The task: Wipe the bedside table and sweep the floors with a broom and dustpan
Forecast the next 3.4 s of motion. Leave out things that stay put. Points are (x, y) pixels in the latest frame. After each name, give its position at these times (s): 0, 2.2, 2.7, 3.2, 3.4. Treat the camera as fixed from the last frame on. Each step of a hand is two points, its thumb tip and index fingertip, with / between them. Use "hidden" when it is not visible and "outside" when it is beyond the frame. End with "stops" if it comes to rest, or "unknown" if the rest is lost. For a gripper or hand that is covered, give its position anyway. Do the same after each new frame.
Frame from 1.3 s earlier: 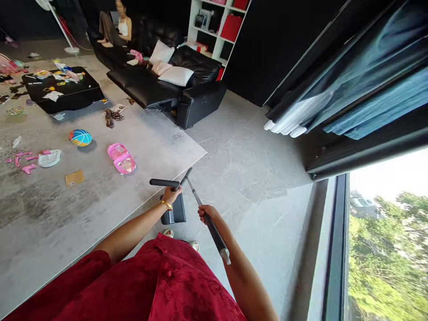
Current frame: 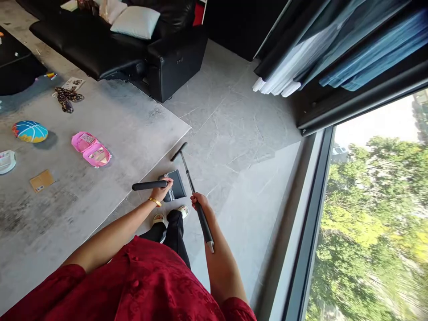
long-handled gray dustpan: (175, 185) (191, 77) (197, 67) (210, 69) (211, 69)
broom with gray handle: hidden (199, 78) (212, 98) (227, 122) (221, 106)
left hand: (172, 181)/(173, 181) (174, 71)/(170, 79) (193, 57)/(188, 65) (197, 50)/(194, 54) (203, 49)/(200, 52)

